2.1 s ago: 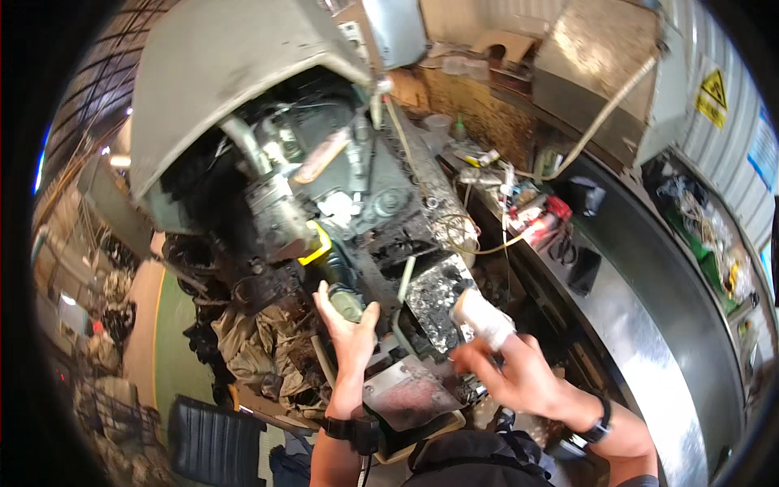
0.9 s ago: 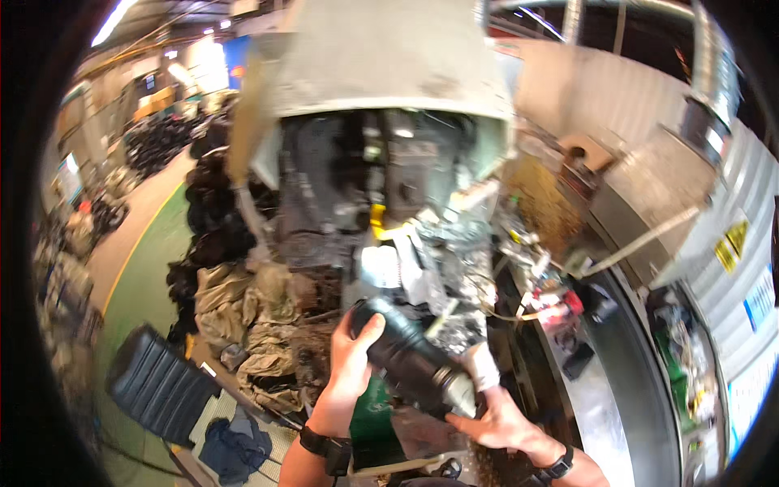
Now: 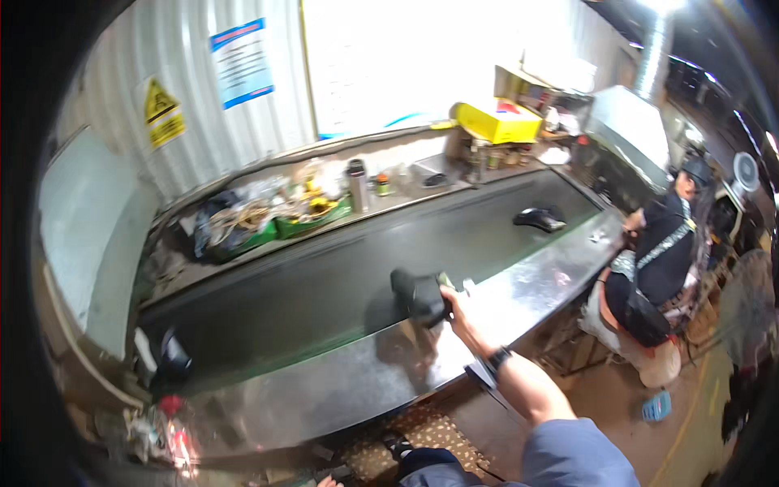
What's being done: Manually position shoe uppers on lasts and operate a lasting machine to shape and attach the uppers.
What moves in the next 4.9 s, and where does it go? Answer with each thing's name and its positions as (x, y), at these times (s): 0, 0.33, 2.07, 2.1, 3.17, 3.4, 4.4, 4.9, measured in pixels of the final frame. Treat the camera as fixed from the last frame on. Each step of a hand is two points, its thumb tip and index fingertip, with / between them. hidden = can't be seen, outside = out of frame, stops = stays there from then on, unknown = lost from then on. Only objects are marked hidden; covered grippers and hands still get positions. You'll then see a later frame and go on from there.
black leather shoe on a green last: (421, 296) (501, 240) stops
black leather shoe upper: (173, 359) (173, 359) (336, 345) (344, 350) (340, 394) (340, 389) (297, 462) hidden
pale green shoe last: (145, 351) (145, 351) (183, 334) (196, 330) (300, 391) (348, 410) outside hidden
left hand: (345, 483)/(337, 474) (337, 468)/(331, 460) (187, 352)/(177, 355) (188, 356)/(177, 352) (314, 362)/(321, 371) (310, 354)/(312, 361) (252, 437)/(252, 443) unknown
right hand: (450, 307)/(450, 301) (419, 365)/(422, 363) (378, 357)/(384, 356) (377, 360)/(387, 358) (389, 445)/(379, 436) (366, 434)/(379, 388) (313, 439)/(321, 420) unknown

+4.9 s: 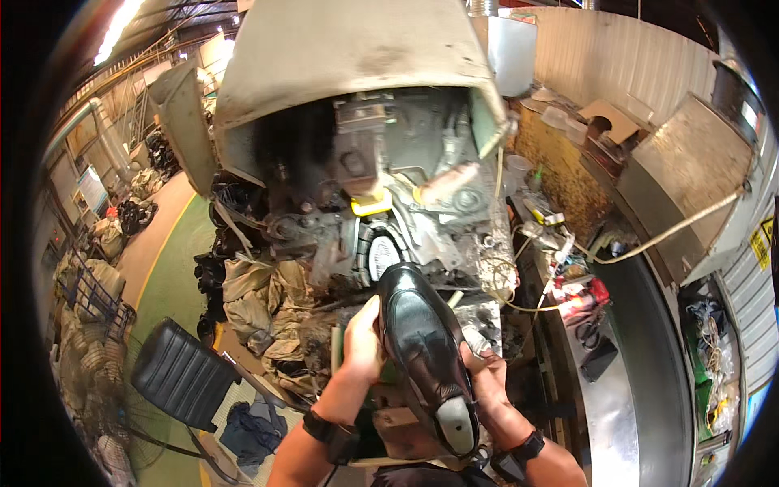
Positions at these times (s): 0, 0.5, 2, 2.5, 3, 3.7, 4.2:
black leather shoe upper: (421, 341) (379, 281) (377, 276) (377, 276) hidden hidden hidden
pale green shoe last: (453, 416) (391, 336) (381, 332) (381, 332) hidden hidden hidden
left hand: (372, 292)/(391, 287) (361, 300)/(378, 299) (321, 332)/(314, 322) (264, 349)/(252, 341) (503, 409)/(507, 399) (534, 476)/(539, 465) (555, 460)/(557, 455)
right hand: (462, 349)/(459, 350) (420, 304)/(422, 297) (463, 309)/(464, 311) (537, 449)/(538, 451) outside outside outside

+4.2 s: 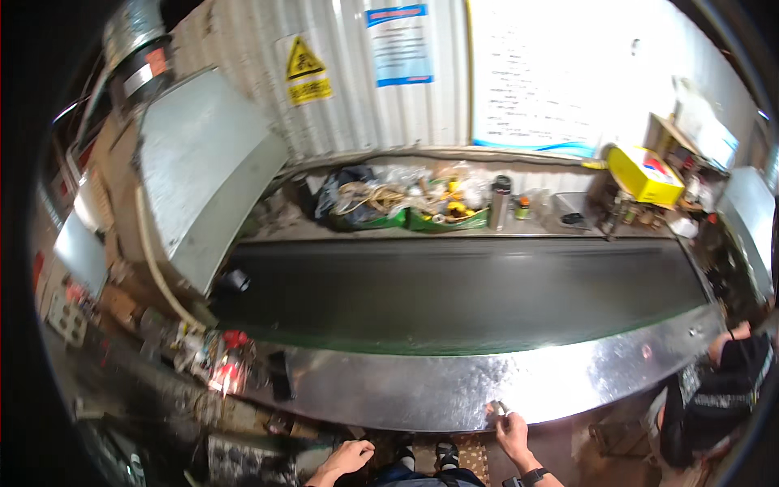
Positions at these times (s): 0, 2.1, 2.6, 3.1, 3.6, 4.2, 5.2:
black leather shoe upper: hidden hidden hidden (294, 432) (506, 359) (653, 280) (653, 280)
pale green shoe last: hidden hidden hidden (313, 429) (503, 351) (688, 236) (688, 236)
right hand: (498, 420)/(505, 424) (487, 404)/(494, 412) (487, 394)/(493, 399) (368, 402)/(370, 386) (550, 352)/(564, 334) (482, 402)/(494, 384) (525, 384)/(537, 390)

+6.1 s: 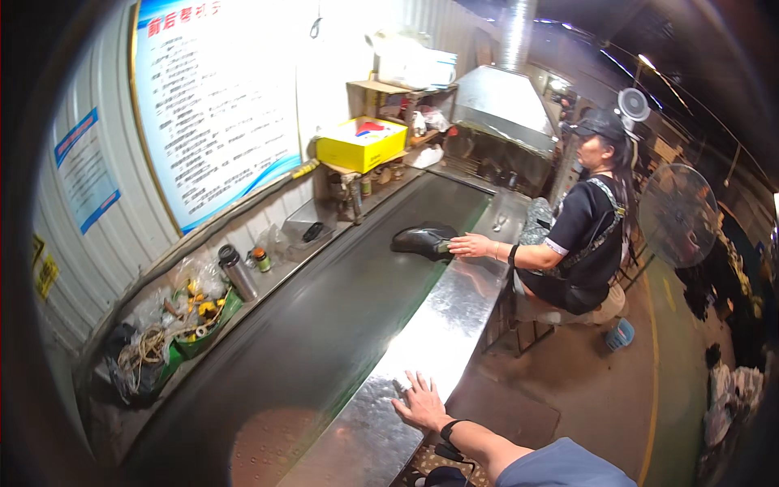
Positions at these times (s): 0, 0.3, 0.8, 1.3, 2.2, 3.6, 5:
right hand: (395, 402)/(402, 382) (395, 402)/(403, 380) (395, 401)/(404, 379) (393, 401)/(402, 380) (395, 400)/(404, 382) (394, 400)/(403, 381) (411, 393)/(416, 371)

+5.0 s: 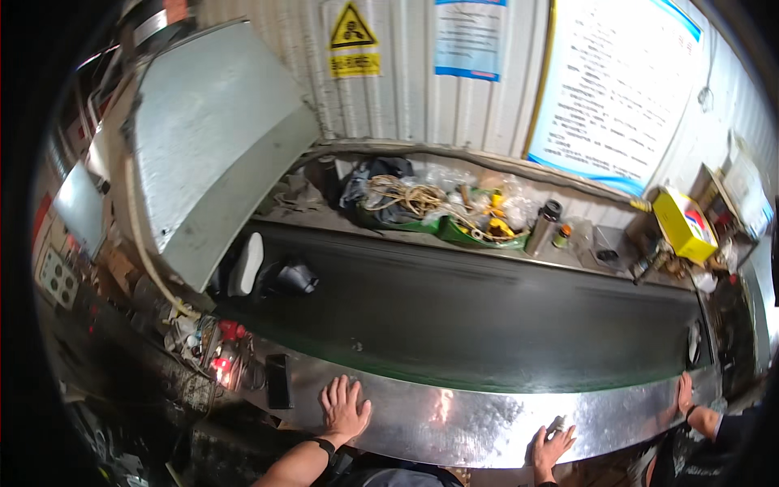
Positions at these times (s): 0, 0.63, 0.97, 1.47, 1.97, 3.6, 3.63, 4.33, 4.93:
black leather shoe upper: (291, 279) (344, 298) (372, 343) (388, 348) (391, 348) (424, 446) (426, 445) outside hidden
pale green shoe last: (247, 264) (247, 264) (251, 270) (283, 289) (346, 345) (443, 482) (445, 482) outside hidden
left hand: (368, 405)/(356, 384) (321, 289)/(321, 286) (253, 297)/(231, 282) (282, 322)/(275, 291) (351, 371)/(357, 349) (422, 410)/(397, 399) (421, 407)/(396, 397) (261, 461)/(256, 456) unknown
right hand: (542, 432)/(562, 423) (417, 361)/(435, 357) (413, 375)/(442, 375) (437, 389)/(462, 387) (417, 365)/(441, 360) outside/(456, 461) outside/(454, 461) outside/(317, 466) outside

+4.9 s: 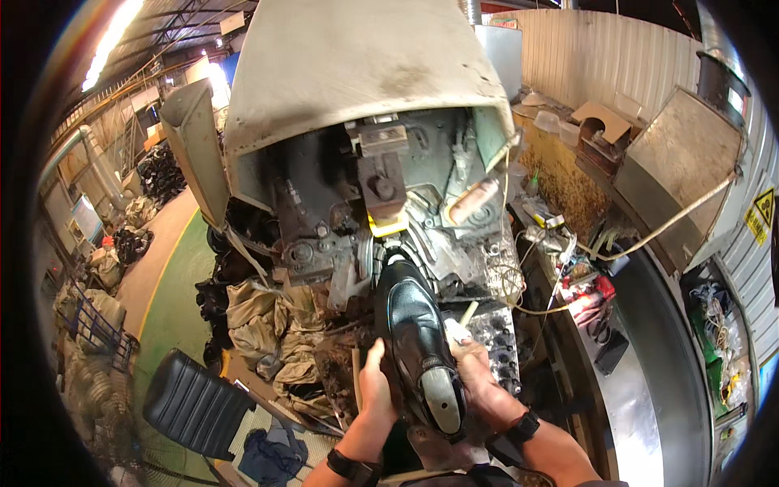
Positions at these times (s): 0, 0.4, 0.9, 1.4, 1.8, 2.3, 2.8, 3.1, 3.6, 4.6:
black leather shoe upper: (414, 335) (402, 295) (408, 302) (410, 304) (404, 300) (404, 300) (404, 300) (407, 294) (407, 301) (405, 302)
pale green shoe last: (441, 397) (420, 347) (424, 353) (427, 354) (424, 354) (424, 354) (424, 354) (424, 340) (420, 337) (415, 338)
left hand: (379, 339)/(403, 334) (381, 315)/(396, 320) (387, 323)/(401, 319) (384, 321)/(397, 320) (340, 346)/(348, 347) (345, 411)/(341, 424) (403, 352)/(379, 324) (451, 350)/(403, 312) (439, 347)/(396, 313) (433, 348)/(392, 316)
right hand: (445, 339)/(442, 334) (435, 309)/(436, 307) (435, 310)/(437, 303) (437, 304)/(436, 302) (473, 316)/(472, 317) (510, 344)/(524, 338) (482, 343)/(492, 342) (481, 348)/(492, 349) (476, 347)/(487, 349) (474, 344)/(483, 348)

